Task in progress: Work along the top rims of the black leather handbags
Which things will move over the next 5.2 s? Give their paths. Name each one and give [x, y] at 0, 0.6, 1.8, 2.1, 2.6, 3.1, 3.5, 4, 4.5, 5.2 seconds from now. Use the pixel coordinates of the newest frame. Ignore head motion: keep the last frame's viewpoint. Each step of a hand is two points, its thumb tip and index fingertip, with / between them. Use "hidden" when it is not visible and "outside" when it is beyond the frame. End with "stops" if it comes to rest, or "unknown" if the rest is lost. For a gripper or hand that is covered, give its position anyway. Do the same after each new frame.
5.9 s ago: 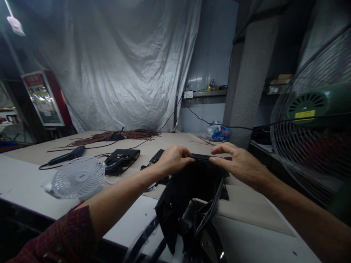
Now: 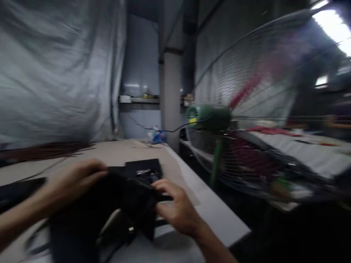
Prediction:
black leather handbag: [104, 208] [106, 229] [115, 226] [117, 224] [119, 225] [130, 217] [129, 217] [129, 215] [130, 216] [133, 215]
right hand: [151, 208]/[148, 196] [131, 201]/[136, 189] [133, 169]/[135, 173] [125, 168]/[128, 169] [112, 171]/[115, 172] [130, 170]/[134, 174] [129, 172]/[133, 176] [120, 171]/[121, 170] [121, 177]/[121, 172] [122, 172]/[121, 170]

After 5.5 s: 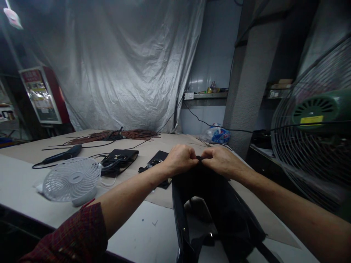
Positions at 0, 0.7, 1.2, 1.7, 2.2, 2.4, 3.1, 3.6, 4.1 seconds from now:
black leather handbag: [213, 208] [211, 207] [207, 208] [209, 208] [209, 207] [206, 208] [207, 206] [209, 207] [198, 208]
left hand: [196, 161]/[196, 162] [197, 161]/[195, 163] [187, 174]/[186, 162] [187, 165]/[185, 164] [192, 162]/[192, 162] [191, 161]/[191, 162] [195, 161]/[193, 161] [204, 159]/[203, 160] [202, 161]/[203, 162]
right hand: [205, 161]/[203, 163] [201, 161]/[196, 162] [205, 160]/[198, 161] [203, 160]/[198, 162] [202, 162]/[196, 163] [203, 162]/[195, 163] [212, 139]/[215, 151] [213, 155]/[209, 157] [222, 161]/[218, 163]

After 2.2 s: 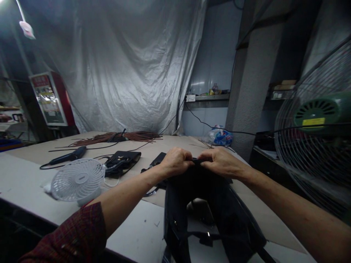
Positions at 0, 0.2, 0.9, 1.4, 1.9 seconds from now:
black leather handbag: [210, 208] [206, 209] [208, 208] [210, 209] [199, 209]
left hand: [193, 164]/[193, 164] [193, 163]/[192, 164] [196, 163]/[194, 163] [205, 160]/[204, 161] [203, 163]/[204, 164]
right hand: [203, 163]/[197, 165] [204, 164]/[196, 165] [212, 141]/[216, 153] [213, 157]/[210, 159] [223, 162]/[219, 165]

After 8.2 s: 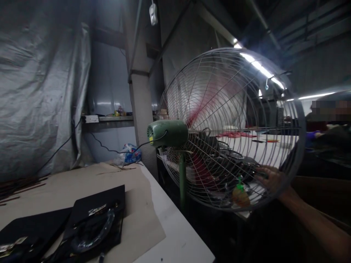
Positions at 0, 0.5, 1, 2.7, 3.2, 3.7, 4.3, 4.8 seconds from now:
black leather handbag: [96, 221] [96, 221] [96, 225] outside [111, 260] [111, 258] [116, 230] [104, 246]

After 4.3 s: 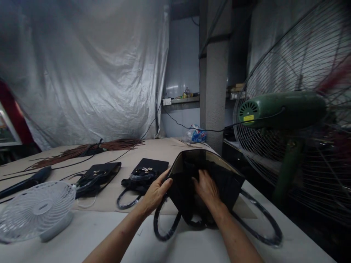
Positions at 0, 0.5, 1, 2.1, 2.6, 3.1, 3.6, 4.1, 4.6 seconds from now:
black leather handbag: [204, 187] [201, 194] [191, 201] [202, 205] [205, 206] [206, 205] [211, 207] [212, 209] [216, 206]
left hand: [172, 179]/[173, 167] [162, 175]/[168, 174] [156, 180]/[160, 180] [165, 185]/[170, 178] [167, 187]/[170, 180] [167, 176]/[168, 180] [170, 176]/[172, 180] [180, 179]/[179, 177] [178, 172]/[178, 174]

